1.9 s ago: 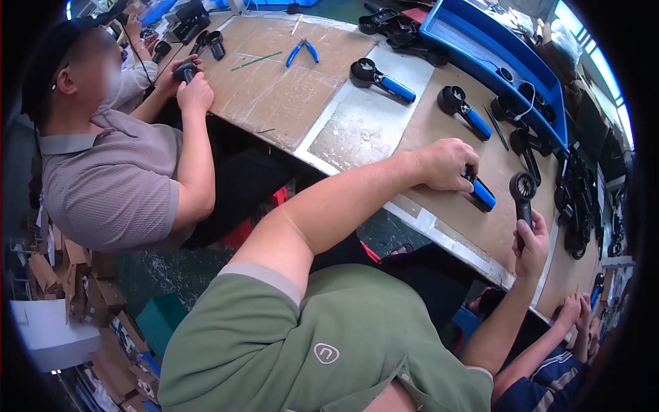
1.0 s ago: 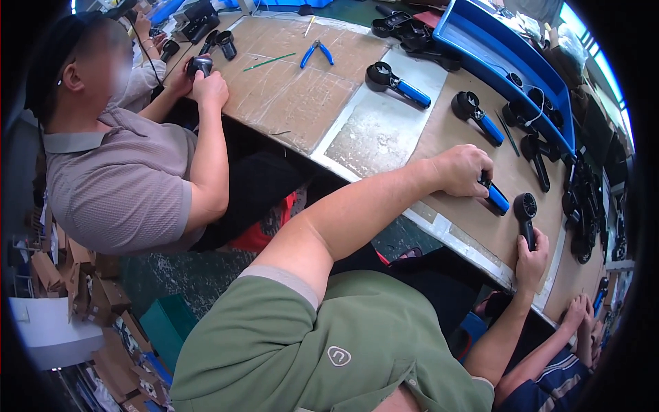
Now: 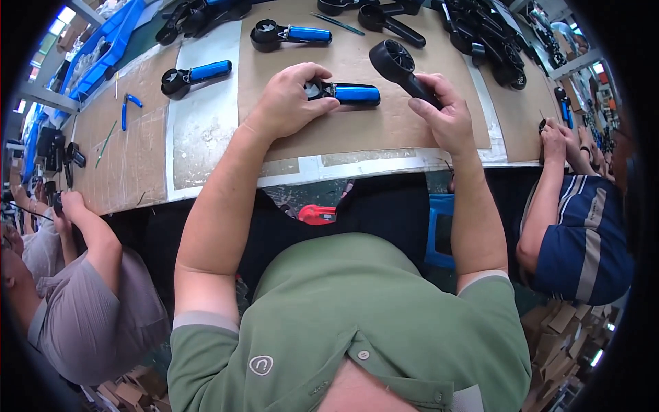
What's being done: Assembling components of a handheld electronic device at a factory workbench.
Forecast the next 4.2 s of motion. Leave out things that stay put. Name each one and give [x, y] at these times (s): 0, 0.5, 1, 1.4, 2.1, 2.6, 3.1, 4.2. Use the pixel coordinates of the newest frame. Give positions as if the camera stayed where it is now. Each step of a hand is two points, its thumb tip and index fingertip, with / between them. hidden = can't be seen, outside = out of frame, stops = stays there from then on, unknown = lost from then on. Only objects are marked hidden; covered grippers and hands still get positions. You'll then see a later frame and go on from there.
black fan cover with round grille: [405, 75] [345, 73] [324, 91] stops
fan body with blue battery: [342, 94] [325, 95] [322, 101] stops
left hand: [334, 103]/[327, 78] [318, 117]/[311, 54] [311, 117]/[308, 60] [311, 117]/[313, 67] [310, 116]/[312, 68] [310, 116]/[314, 70] [327, 80]/[316, 67] [306, 66]/[304, 79]
right hand: [409, 101]/[410, 80] [361, 96]/[354, 69] [344, 104]/[336, 79] [344, 109]/[338, 84] [345, 107]/[336, 82] [342, 108]/[337, 82] [336, 109]/[334, 83] [342, 101]/[347, 93]

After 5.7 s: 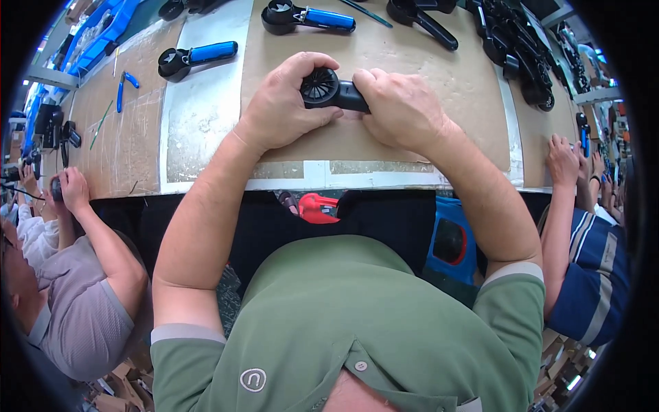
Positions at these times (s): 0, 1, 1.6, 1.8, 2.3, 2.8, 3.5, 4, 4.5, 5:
black fan cover with round grille: [342, 93] [346, 98] [347, 97] [347, 97] [341, 91] [339, 84] [342, 73] [346, 70] [349, 74] [349, 76]
fan body with blue battery: [340, 101] [345, 106] [346, 105] [346, 104] [342, 100] [340, 93] [340, 80] [345, 75] [347, 79] [347, 81]
left hand: [334, 110]/[335, 69] [337, 119]/[338, 73] [340, 117]/[338, 74] [341, 115]/[338, 74] [340, 112]/[338, 72] [340, 111]/[339, 69] [336, 39]/[340, 49] [345, 46]/[339, 49] [351, 52]/[342, 53] [348, 53]/[341, 52]
right hand: [370, 101]/[371, 89] [370, 112]/[373, 98] [371, 109]/[376, 100] [372, 108]/[378, 98] [361, 107]/[363, 91] [364, 103]/[366, 86] [367, 103]/[366, 99] [370, 98]/[375, 105] [360, 91]/[368, 77] [362, 97]/[370, 86]

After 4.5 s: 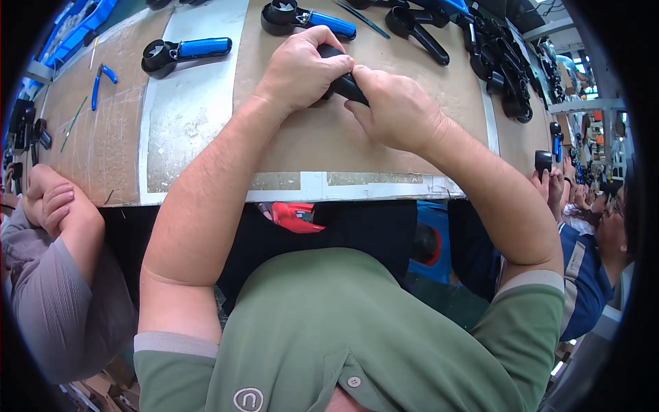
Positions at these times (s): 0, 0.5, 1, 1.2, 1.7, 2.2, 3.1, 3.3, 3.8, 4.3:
black fan cover with round grille: [345, 82] [344, 85] [344, 86] [343, 85] [327, 78] [354, 78] [385, 134] [377, 132] [385, 125] [384, 128]
fan body with blue battery: [343, 88] [342, 89] [343, 91] [343, 90] [325, 82] [341, 77] [385, 134] [377, 132] [390, 126] [396, 128]
left hand: [350, 61]/[340, 60] [347, 62]/[339, 60] [344, 65]/[336, 61] [342, 64]/[338, 57] [296, 24]/[336, 39] [334, 35]/[359, 29] [403, 151]/[395, 78] [402, 129]/[389, 67] [392, 170]/[407, 104] [389, 162]/[399, 109]
right hand: [355, 101]/[363, 86] [355, 106]/[363, 95] [351, 108]/[346, 99] [354, 111]/[345, 104] [339, 116]/[332, 110] [346, 103]/[349, 79] [402, 106]/[380, 111] [391, 109]/[376, 113] [409, 114]/[392, 108] [391, 139]/[390, 111]

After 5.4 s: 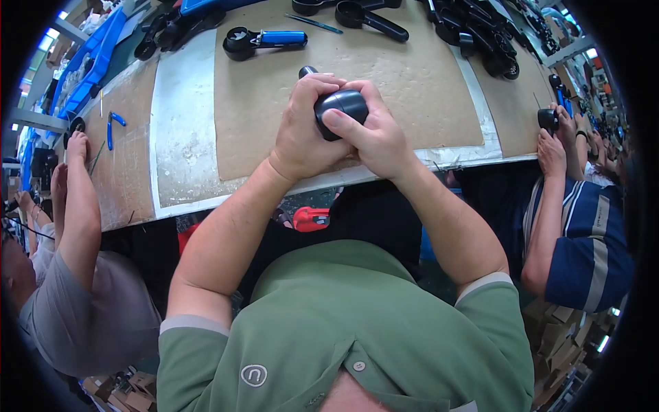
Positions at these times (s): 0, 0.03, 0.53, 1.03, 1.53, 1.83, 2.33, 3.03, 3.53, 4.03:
black fan cover with round grille: [338, 108] [336, 107] [315, 101] [312, 92] [299, 96] [292, 81] [293, 82] [291, 105] [283, 127] [287, 119]
fan body with blue battery: [348, 106] [347, 105] [327, 95] [325, 85] [312, 95] [301, 75] [293, 82] [291, 105] [283, 127] [287, 119]
left hand: [351, 134]/[339, 88] [350, 134]/[338, 86] [351, 128]/[311, 75] [348, 118]/[300, 68] [342, 115]/[289, 67] [330, 101]/[279, 63] [254, 56]/[269, 58] [235, 68]/[273, 74] [249, 88]/[263, 84] [241, 85]/[263, 74]
right hand: [324, 117]/[336, 90] [325, 116]/[336, 90] [312, 119]/[318, 85] [295, 112]/[321, 80] [292, 84]/[309, 83] [289, 89]/[300, 69] [309, 102]/[308, 92] [325, 113]/[317, 87] [301, 134]/[298, 132] [296, 132]/[296, 130]

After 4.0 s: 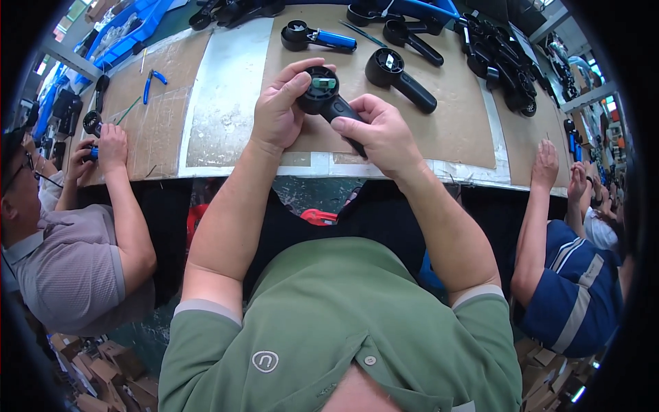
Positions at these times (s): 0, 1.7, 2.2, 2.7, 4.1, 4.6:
black fan cover with round grille: [332, 107] [326, 118] [325, 119] [321, 111] [271, 75] [257, 86]
fan body with blue battery: [332, 107] [326, 118] [325, 119] [321, 111] [271, 75] [257, 86]
assembled black handheld fan: [401, 79] [401, 79] [401, 79] [401, 79] [365, 100] [340, 96]
right hand: [337, 120]/[336, 120] [335, 121]/[330, 122] [333, 121]/[329, 123] [344, 149]/[347, 124] [367, 103]/[361, 101] [347, 101]/[342, 100]

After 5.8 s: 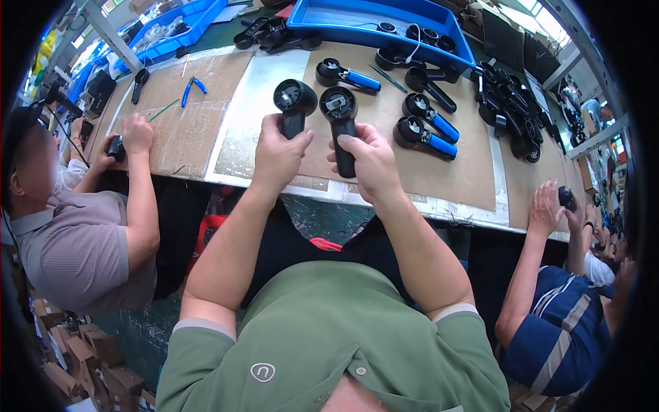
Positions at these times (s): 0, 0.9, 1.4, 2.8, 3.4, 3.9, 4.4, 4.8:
black fan cover with round grille: [293, 109] [297, 103] [273, 75] [149, 77] stops
fan body with blue battery: [293, 109] [297, 103] [273, 75] [149, 77] stops
assembled black handheld fan: [342, 126] [329, 112] [304, 81] [161, 75] stops
fan body with blue battery: [347, 76] [347, 76] [347, 76] [347, 76] [347, 76] [347, 76] [347, 76] [316, 71]
fan body with blue battery: [424, 138] [424, 138] [424, 138] [424, 138] [424, 138] [414, 150] [368, 159] [368, 159]
fan body with blue battery: [430, 116] [430, 116] [430, 116] [430, 116] [430, 116] [432, 117] [423, 118] [394, 118]
black fan casing half: [139, 84] [139, 84] [139, 84] [121, 68] [262, 31] [225, 49] stops
left hand: [306, 134]/[291, 124] [332, 134]/[304, 123] [309, 99]/[289, 100] [129, 81]/[124, 91] [261, 41]/[252, 33] [396, 157]/[394, 122] [335, 91]/[327, 54] [301, 81]/[304, 57]
right hand: [343, 134]/[340, 130] [356, 138]/[355, 140] [350, 150]/[350, 151] [354, 166]/[352, 163] [382, 175]/[382, 168] [446, 128]/[453, 118] [428, 135]/[429, 121] [403, 131]/[403, 115]

